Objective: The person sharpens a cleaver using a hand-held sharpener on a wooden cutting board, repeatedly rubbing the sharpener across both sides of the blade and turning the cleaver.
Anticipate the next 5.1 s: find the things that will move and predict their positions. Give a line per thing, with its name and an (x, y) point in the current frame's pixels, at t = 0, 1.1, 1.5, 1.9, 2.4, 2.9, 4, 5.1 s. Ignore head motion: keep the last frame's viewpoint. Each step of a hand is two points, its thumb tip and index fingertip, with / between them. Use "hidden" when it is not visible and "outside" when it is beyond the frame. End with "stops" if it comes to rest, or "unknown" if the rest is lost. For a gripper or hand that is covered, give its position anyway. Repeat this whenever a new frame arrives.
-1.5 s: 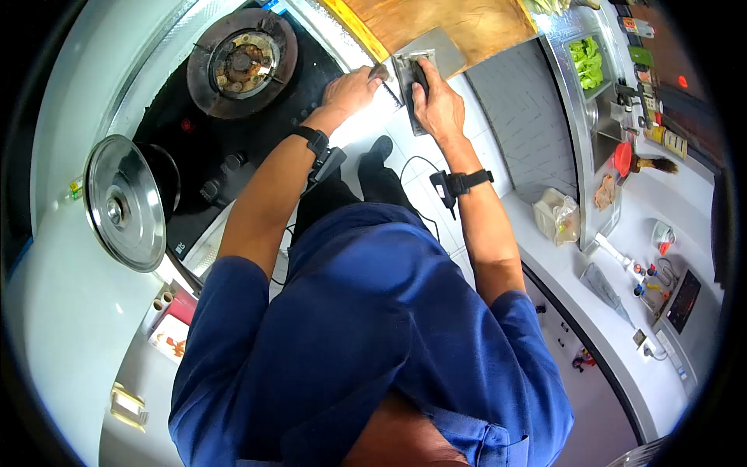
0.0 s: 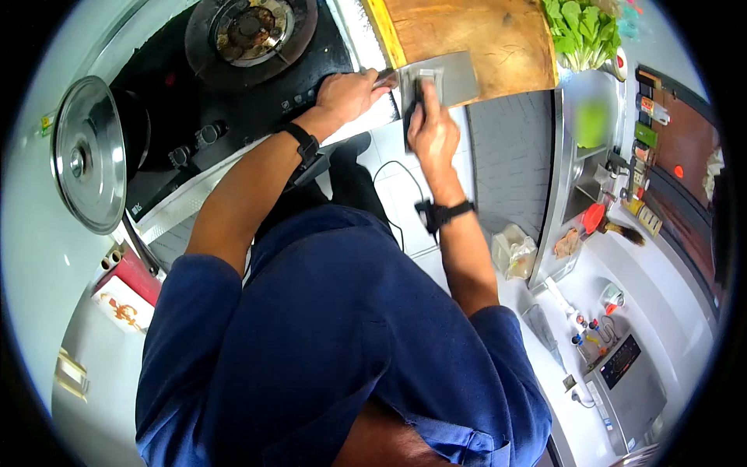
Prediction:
rectangular hand-held sharpener with black grip: (423, 109) (418, 101) (418, 89) (418, 79) (422, 101) (420, 99) stops
right hand: (420, 107)/(426, 81) (415, 99)/(423, 75) (418, 85)/(426, 60) (419, 74)/(427, 51) (421, 99)/(424, 73) (418, 97)/(421, 71) stops

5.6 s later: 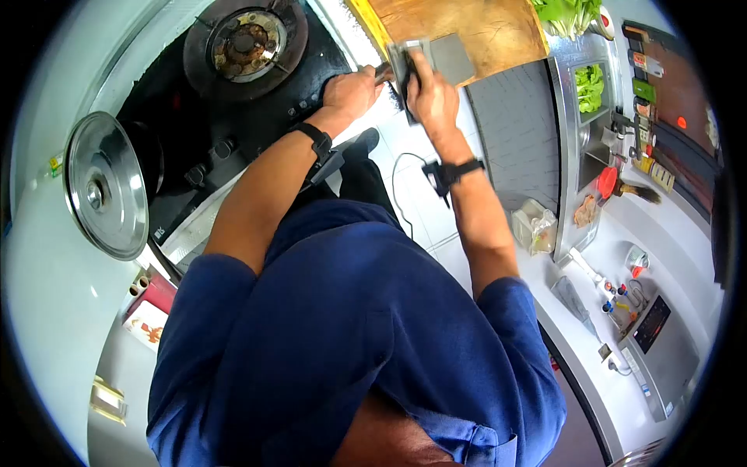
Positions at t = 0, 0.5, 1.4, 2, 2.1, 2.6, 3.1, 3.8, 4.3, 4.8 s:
rectangular hand-held sharpener with black grip: (416, 81) (423, 100) (411, 63) (433, 86) (425, 87) (420, 74) (411, 87) (425, 76) (403, 99) (423, 77)
right hand: (415, 77)/(413, 54) (421, 99)/(419, 74) (410, 59)/(408, 35) (436, 84)/(459, 67) (429, 82)/(452, 66) (424, 72)/(445, 56) (412, 84)/(438, 65) (429, 69)/(451, 54) (407, 91)/(432, 74) (425, 74)/(446, 56)

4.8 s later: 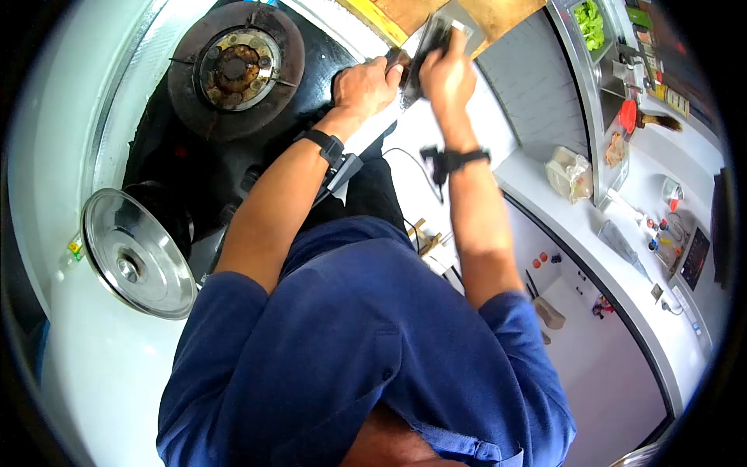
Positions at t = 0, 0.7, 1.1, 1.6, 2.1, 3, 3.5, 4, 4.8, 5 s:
rectangular hand-held sharpener with black grip: (437, 55) (426, 75) (426, 74) (430, 52) (432, 85) (432, 71) (470, 48) (437, 62) (455, 39) (429, 67)
right hand: (438, 51)/(455, 28) (427, 72)/(444, 47) (428, 69)/(446, 42) (428, 44)/(438, 19) (430, 82)/(440, 53) (435, 67)/(447, 41) (477, 36)/(490, 14) (442, 64)/(463, 38) (459, 32)/(478, 14) (431, 67)/(452, 40)

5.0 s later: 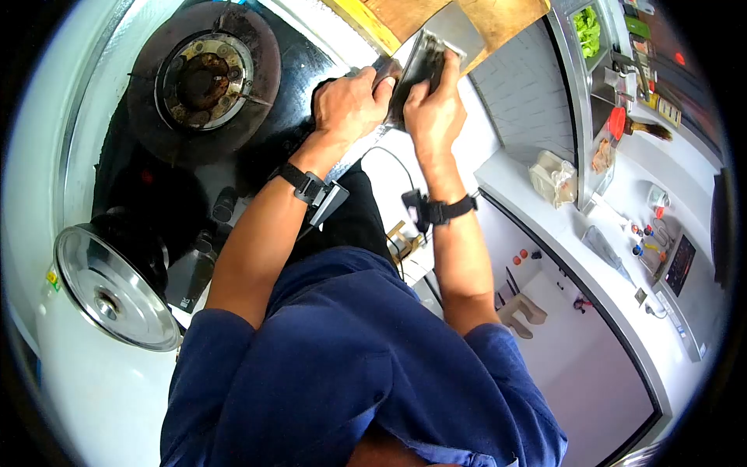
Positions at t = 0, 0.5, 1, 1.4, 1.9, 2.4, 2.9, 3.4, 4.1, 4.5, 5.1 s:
rectangular hand-held sharpener with black grip: (424, 81) (438, 49) (439, 54) (437, 63) (424, 79) (434, 53) (432, 68) (421, 85) (424, 51) (422, 63) (413, 49)
right hand: (426, 80)/(452, 51) (448, 33)/(472, 14) (445, 49)/(470, 28) (437, 60)/(462, 36) (425, 75)/(451, 46) (446, 40)/(468, 24) (435, 65)/(465, 41) (424, 84)/(454, 53) (432, 53)/(435, 17) (428, 64)/(424, 30) (419, 50)/(407, 19)

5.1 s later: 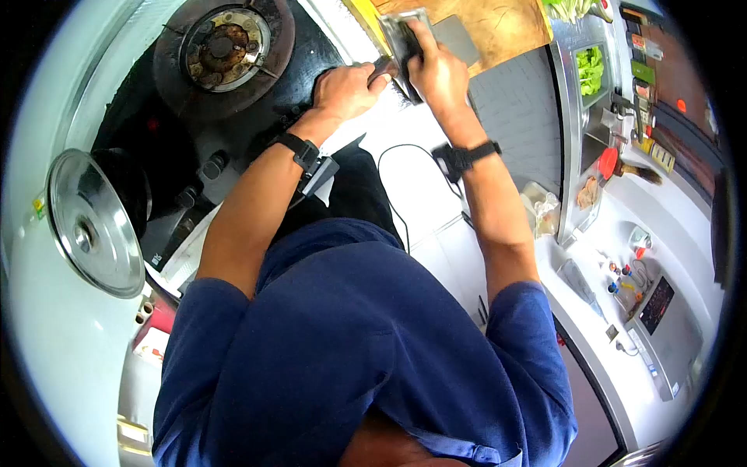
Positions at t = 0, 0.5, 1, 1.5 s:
rectangular hand-held sharpener with black grip: (412, 54) (455, 43) (432, 77) (445, 66)
right hand: (418, 56)/(412, 26) (459, 43)/(476, 28) (440, 61)/(451, 58) (452, 51)/(462, 45)

